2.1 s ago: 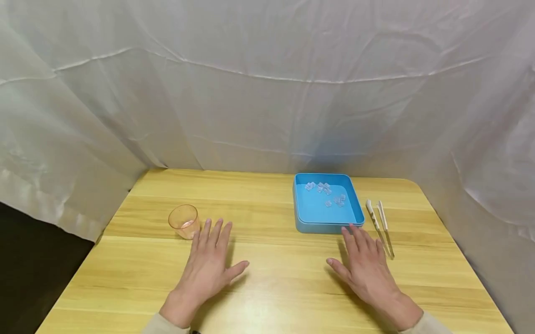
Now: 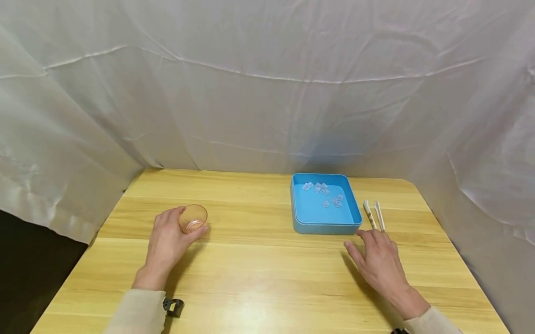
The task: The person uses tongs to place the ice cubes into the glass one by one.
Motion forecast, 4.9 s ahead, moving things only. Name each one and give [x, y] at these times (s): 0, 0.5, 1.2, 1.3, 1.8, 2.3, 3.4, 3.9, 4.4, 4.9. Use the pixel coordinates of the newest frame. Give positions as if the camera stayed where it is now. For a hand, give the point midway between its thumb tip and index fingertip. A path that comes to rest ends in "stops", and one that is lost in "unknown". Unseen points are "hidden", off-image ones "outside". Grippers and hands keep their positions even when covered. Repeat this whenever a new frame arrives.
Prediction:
orange-tinted glass: [193, 220] [205, 222] [212, 226] [213, 226] [225, 230] [230, 232] [253, 242] [278, 249] [291, 251] [292, 250]
left hand: [196, 219] [208, 221] [216, 225] [217, 226] [228, 230] [234, 233] [258, 242] [281, 250] [294, 251] [295, 251]
right hand: [354, 238] [361, 237] [382, 233] [384, 233] [383, 236] [384, 240] [390, 236] stops

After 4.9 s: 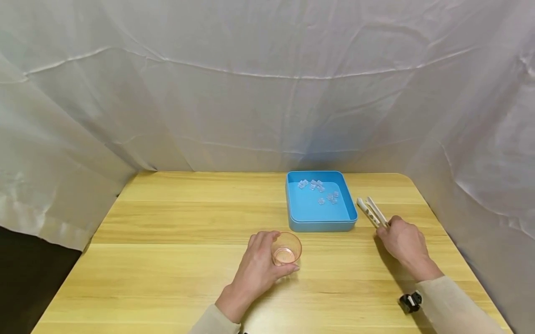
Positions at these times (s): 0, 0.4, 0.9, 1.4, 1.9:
white-tipped metal tongs: [379, 220] [379, 218] [378, 217] [381, 215] [381, 201]
right hand: [387, 230] [388, 227] [387, 227] [389, 224] [387, 209]

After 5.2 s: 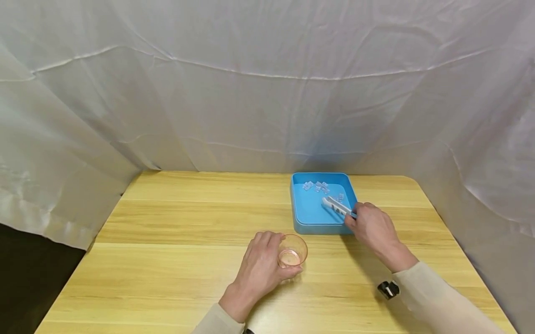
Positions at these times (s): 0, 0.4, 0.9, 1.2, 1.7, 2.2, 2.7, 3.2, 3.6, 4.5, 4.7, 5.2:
white-tipped metal tongs: [345, 211] [346, 212] [344, 213] [335, 220] [321, 238] [317, 246] [317, 246] [317, 246] [317, 246] [317, 245] [319, 241] [345, 198]
clear ice cube: [325, 199] [324, 197] [320, 198] [308, 204] [291, 225] [287, 234] [287, 234] [287, 234] [287, 234] [287, 251] stops
right hand: [355, 219] [356, 220] [355, 222] [348, 230] [334, 247] [330, 254] [329, 254] [330, 254] [330, 254] [331, 253] [333, 249] [359, 209]

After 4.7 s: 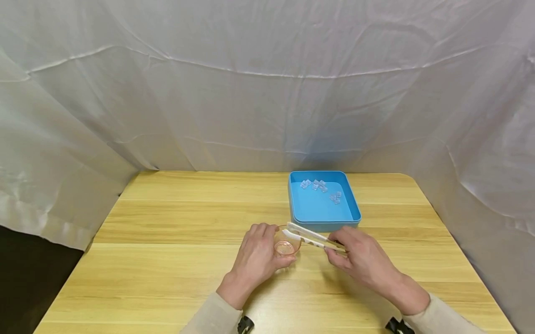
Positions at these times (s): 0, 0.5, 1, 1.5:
white-tipped metal tongs: [316, 238] [342, 196] [353, 199] [359, 200]
right hand: [330, 246] [356, 206] [364, 207] [371, 211]

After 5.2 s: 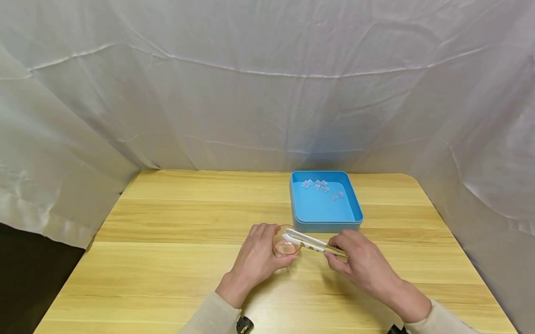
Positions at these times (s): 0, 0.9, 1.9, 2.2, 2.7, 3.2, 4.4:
white-tipped metal tongs: [317, 245] [316, 245] [316, 245] [316, 244] [330, 225] [346, 203] [349, 207]
clear ice cube: [287, 233] [286, 233] [287, 248] [288, 248] hidden hidden hidden
right hand: [329, 252] [330, 253] [330, 252] [331, 252] [343, 232] [359, 211] [358, 214]

